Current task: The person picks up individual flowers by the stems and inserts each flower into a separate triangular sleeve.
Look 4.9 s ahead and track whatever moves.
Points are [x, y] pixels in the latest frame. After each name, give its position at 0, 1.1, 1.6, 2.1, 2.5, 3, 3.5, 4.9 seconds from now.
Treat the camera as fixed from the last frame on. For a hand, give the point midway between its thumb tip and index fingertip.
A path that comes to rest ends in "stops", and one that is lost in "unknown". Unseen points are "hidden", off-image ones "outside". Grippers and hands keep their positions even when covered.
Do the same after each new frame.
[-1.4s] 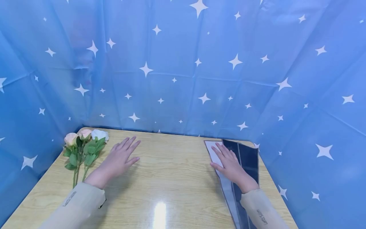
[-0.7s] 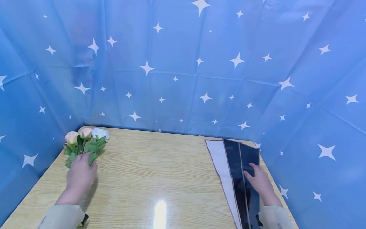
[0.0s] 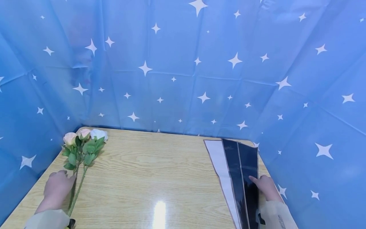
peach rose with green stem: [73, 156] hidden [74, 156] [73, 154] [74, 151] [83, 140] [105, 134] [126, 133]
black triangular flower sleeve: [250, 179] [249, 179] [247, 179] [245, 179] [243, 180] [237, 176] [220, 171] [200, 170]
right hand: [259, 182] [259, 183] [257, 179] [258, 172] [256, 165] [247, 155] [228, 150] [214, 150]

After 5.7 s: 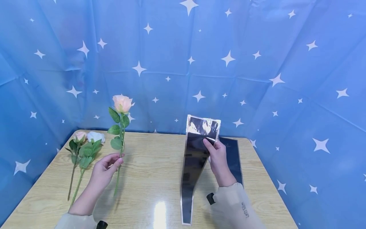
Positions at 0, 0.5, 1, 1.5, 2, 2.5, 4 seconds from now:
peach rose with green stem: [121, 133] [122, 133] [122, 131] [122, 120] [99, 99] [95, 96] [125, 103]
black triangular flower sleeve: [194, 162] [197, 158] [195, 156] [192, 160] [189, 163] [185, 165] [180, 171]
left hand: [127, 157] [127, 157] [128, 156] [131, 147] [128, 127] [131, 121] [154, 127]
right hand: [208, 138] [209, 135] [206, 135] [200, 142] [192, 149] [186, 151] [177, 155]

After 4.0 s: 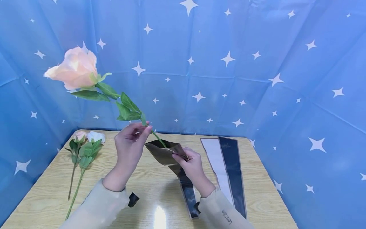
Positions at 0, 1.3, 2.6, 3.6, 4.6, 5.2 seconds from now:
peach rose with green stem: [125, 104] [146, 101] [157, 111] [154, 109] [157, 113] [156, 116]
black triangular flower sleeve: [180, 170] [174, 174] [172, 174] stops
left hand: [154, 127] [165, 127] [167, 131] [163, 126] [165, 129] [162, 127]

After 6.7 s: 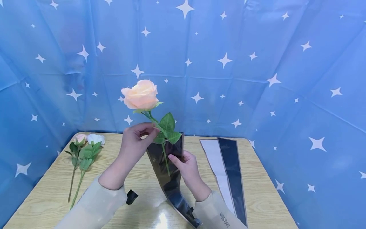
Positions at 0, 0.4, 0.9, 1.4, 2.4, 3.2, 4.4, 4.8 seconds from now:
peach rose with green stem: [161, 130] [157, 125] [154, 124] [154, 125] [158, 132] [162, 141] [164, 138] [168, 140]
left hand: [162, 129] [158, 125] [155, 125] [154, 127] [158, 133] [166, 138] stops

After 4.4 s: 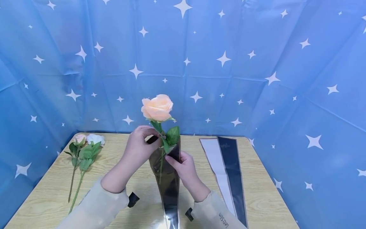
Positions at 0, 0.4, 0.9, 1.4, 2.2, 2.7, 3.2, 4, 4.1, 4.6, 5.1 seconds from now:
peach rose with green stem: [163, 138] [167, 140] [167, 143] [165, 138] [163, 143] [163, 143] [164, 144] [163, 144] [163, 145] [165, 148] [166, 150]
right hand: [170, 156] [173, 155] [173, 156] [174, 156] [175, 154] [175, 155] [175, 155] [177, 152] stops

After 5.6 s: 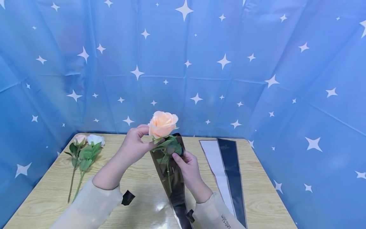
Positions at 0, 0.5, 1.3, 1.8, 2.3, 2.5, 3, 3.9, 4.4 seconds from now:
peach rose with green stem: [168, 152] [168, 155] [168, 154] [169, 156] [169, 157] [170, 157] [169, 157] [169, 162] [170, 164]
left hand: [166, 137] [163, 139] [166, 131] [172, 144] [173, 141] [173, 141] [174, 141] [173, 141] [175, 143]
right hand: [177, 153] [178, 154] [180, 152] [183, 151] [186, 148] stops

